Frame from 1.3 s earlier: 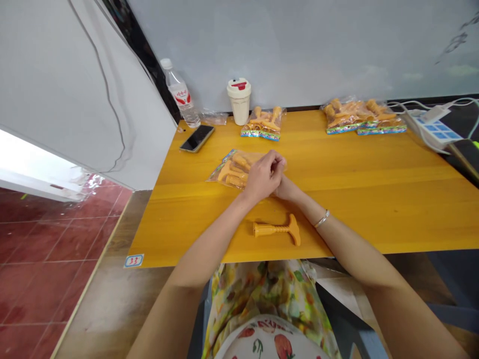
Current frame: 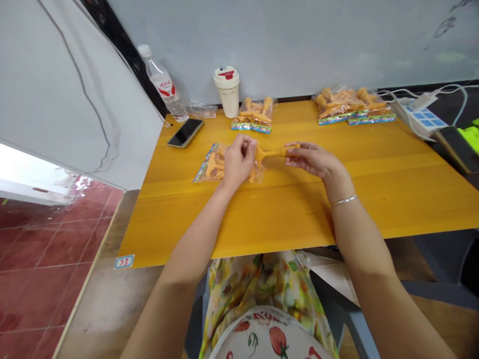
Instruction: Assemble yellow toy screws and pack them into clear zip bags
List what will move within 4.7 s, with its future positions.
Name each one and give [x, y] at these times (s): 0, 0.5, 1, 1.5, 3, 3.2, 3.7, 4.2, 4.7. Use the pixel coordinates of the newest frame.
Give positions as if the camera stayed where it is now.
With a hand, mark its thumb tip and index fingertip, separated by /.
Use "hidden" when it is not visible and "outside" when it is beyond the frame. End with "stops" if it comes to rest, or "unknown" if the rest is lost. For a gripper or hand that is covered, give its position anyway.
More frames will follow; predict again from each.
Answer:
yellow T-handled toy screw: [274, 153] [265, 161] hidden hidden hidden hidden hidden hidden hidden
clear zip bag of yellow toy screws: [226, 165] [222, 162] [234, 160] [242, 155] [265, 135] [259, 145] [260, 160] [255, 157] [252, 156]
left hand: [254, 141]/[252, 148] [262, 150]/[262, 155] [277, 163]/[277, 166] [279, 165]/[280, 168] [277, 172]/[280, 157] [273, 183]/[278, 169] [261, 183]/[254, 165] [247, 176]/[247, 159] [245, 173]/[244, 168]
right hand: [285, 152]/[287, 147] [265, 159]/[265, 160] unknown

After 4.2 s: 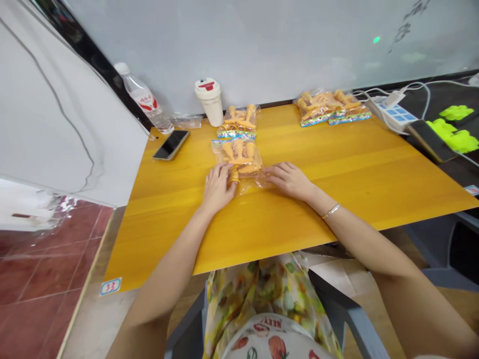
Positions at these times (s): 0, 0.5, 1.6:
left hand: [234, 182]/[234, 166] [232, 181]/[231, 175] [229, 181]/[229, 180]

